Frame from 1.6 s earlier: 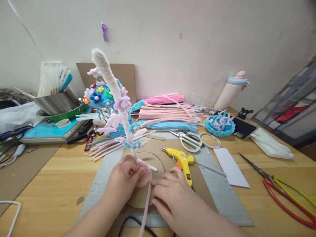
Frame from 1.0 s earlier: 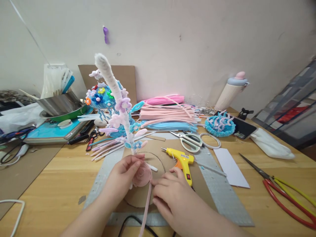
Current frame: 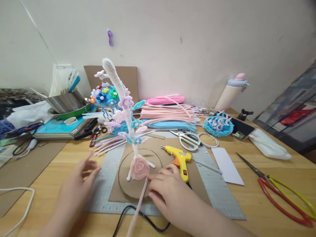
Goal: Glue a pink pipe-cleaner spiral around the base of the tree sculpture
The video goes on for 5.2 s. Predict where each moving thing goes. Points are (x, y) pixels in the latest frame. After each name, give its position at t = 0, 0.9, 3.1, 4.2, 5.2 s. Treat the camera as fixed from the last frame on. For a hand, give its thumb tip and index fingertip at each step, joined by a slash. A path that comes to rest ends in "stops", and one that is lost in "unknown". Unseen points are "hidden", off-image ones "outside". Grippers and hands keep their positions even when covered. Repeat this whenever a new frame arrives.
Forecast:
white pipe-cleaner tree sculpture on a round cardboard base: (129, 125) (112, 137) (116, 140) (107, 142) (108, 139)
pink pipe-cleaner spiral: (141, 170) (138, 172) (140, 168) (146, 167) (147, 167)
left hand: (99, 166)/(98, 166) (122, 205)/(125, 187) (74, 176)/(69, 163) (143, 165)/(148, 157) (143, 159)/(147, 163)
right hand: (152, 191)/(152, 198) (157, 177)/(152, 181) (158, 177)/(148, 172) (156, 176)/(146, 163) (157, 176)/(147, 166)

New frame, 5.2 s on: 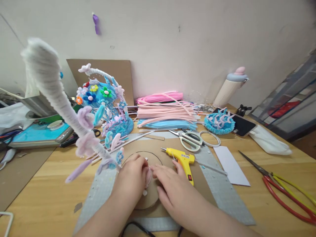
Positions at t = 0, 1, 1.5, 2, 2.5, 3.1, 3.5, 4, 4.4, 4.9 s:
pink pipe-cleaner spiral: (149, 176) (141, 177) (141, 177) (145, 175) (149, 174) (149, 175) (148, 176) (155, 172) (162, 183) (154, 161)
left hand: (143, 166)/(148, 169) (100, 191)/(97, 200) (123, 203)/(129, 184) (142, 190)/(151, 176) (145, 179)/(149, 166) (143, 181)/(150, 167) (143, 178)/(148, 160) (148, 172)/(154, 166) (152, 175)/(156, 172) (152, 165)/(153, 171)
right hand: (161, 186)/(148, 174) (162, 188)/(148, 178) (163, 189)/(149, 177) (163, 189)/(147, 173) (163, 190)/(148, 175) (164, 191)/(148, 175) (163, 190)/(149, 177) (169, 181)/(161, 178) (171, 186)/(164, 187) (180, 167)/(188, 168)

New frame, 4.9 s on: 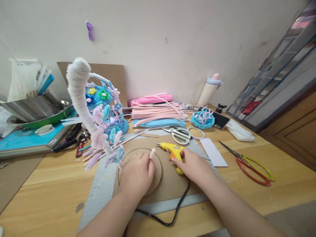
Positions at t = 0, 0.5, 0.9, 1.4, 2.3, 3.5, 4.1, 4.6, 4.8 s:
white pipe-cleaner tree sculpture on a round cardboard base: (104, 144) (103, 144) (101, 142) (98, 141) stops
pink pipe-cleaner spiral: (152, 155) (142, 156) (141, 156) (145, 157) stops
yellow hot glue gun: (174, 152) (186, 146) (206, 143) (177, 159) (168, 160) (172, 176) (170, 179) (169, 180) (172, 180)
left hand: (150, 159)/(151, 164) (147, 159)/(150, 163) (147, 159)/(149, 165) (147, 156)/(148, 159) (147, 156)/(148, 158) (147, 156)/(149, 162) (146, 157)/(149, 159) stops
right hand: (174, 159)/(180, 159) (189, 144)/(180, 152) (200, 147)/(189, 147) (173, 161)/(172, 170) (166, 165)/(160, 163) (170, 182)/(164, 181) (168, 187)/(161, 185) (169, 188)/(163, 189) (171, 187)/(164, 184)

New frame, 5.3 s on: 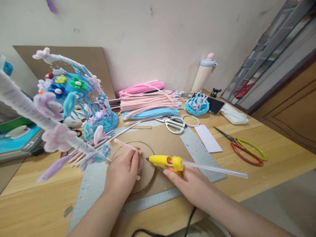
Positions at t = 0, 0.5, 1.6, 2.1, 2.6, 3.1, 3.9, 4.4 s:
white pipe-cleaner tree sculpture on a round cardboard base: (71, 140) (72, 139) (76, 143) (75, 143) (78, 143) (81, 143) (104, 133) (112, 120)
pink pipe-cleaner spiral: (134, 150) (134, 151) (139, 158) (138, 163) (136, 163) (136, 163) (135, 162) (138, 158)
yellow hot glue gun: (168, 163) (177, 143) (173, 141) stops
left hand: (136, 152)/(140, 154) (138, 153)/(141, 159) (136, 163)/(142, 161) (131, 181)/(141, 166) (129, 177)/(139, 168) (136, 184)/(141, 169) (130, 189)/(123, 165) (135, 197)/(134, 179)
right hand: (166, 168)/(163, 164) (176, 149)/(175, 151) (153, 164)/(145, 165) (153, 175)/(146, 179) (151, 179)/(143, 182) (148, 178)/(141, 181) (149, 179)/(144, 177) (156, 179)/(147, 185)

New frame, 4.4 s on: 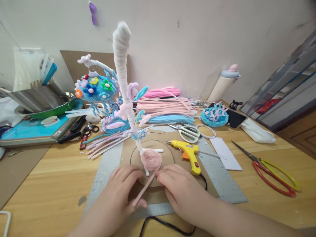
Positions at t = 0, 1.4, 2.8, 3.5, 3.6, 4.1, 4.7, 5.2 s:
white pipe-cleaner tree sculpture on a round cardboard base: (131, 120) (132, 122) (132, 120) (135, 120) (140, 120) (140, 120) stops
pink pipe-cleaner spiral: (152, 161) (152, 160) (151, 160) (150, 163) (147, 167) (146, 165) stops
left hand: (146, 199)/(147, 181) (148, 171)/(150, 177) (147, 171)/(149, 177) (140, 171)/(142, 174) (136, 172)/(138, 173) (135, 172)/(139, 174) (134, 175)/(138, 177) (132, 174)/(133, 181)
right hand: (168, 185)/(159, 190) (166, 185)/(160, 185) (167, 184)/(157, 188) (171, 163)/(160, 147) (173, 168)/(161, 153) (151, 182)/(142, 179) (150, 190)/(138, 181) (150, 194)/(139, 181)

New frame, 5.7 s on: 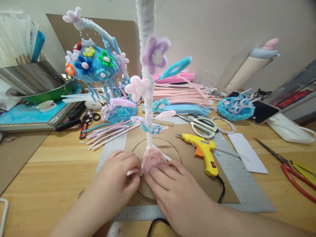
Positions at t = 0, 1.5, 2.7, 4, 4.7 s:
left hand: (136, 171)/(140, 177) (127, 169)/(136, 164) (139, 171)/(143, 169) (148, 172)/(156, 170) (142, 173)/(148, 163)
right hand: (152, 194)/(142, 176) (164, 192)/(145, 179) (161, 186)/(155, 182) (169, 162)/(174, 171) (153, 230)/(146, 168)

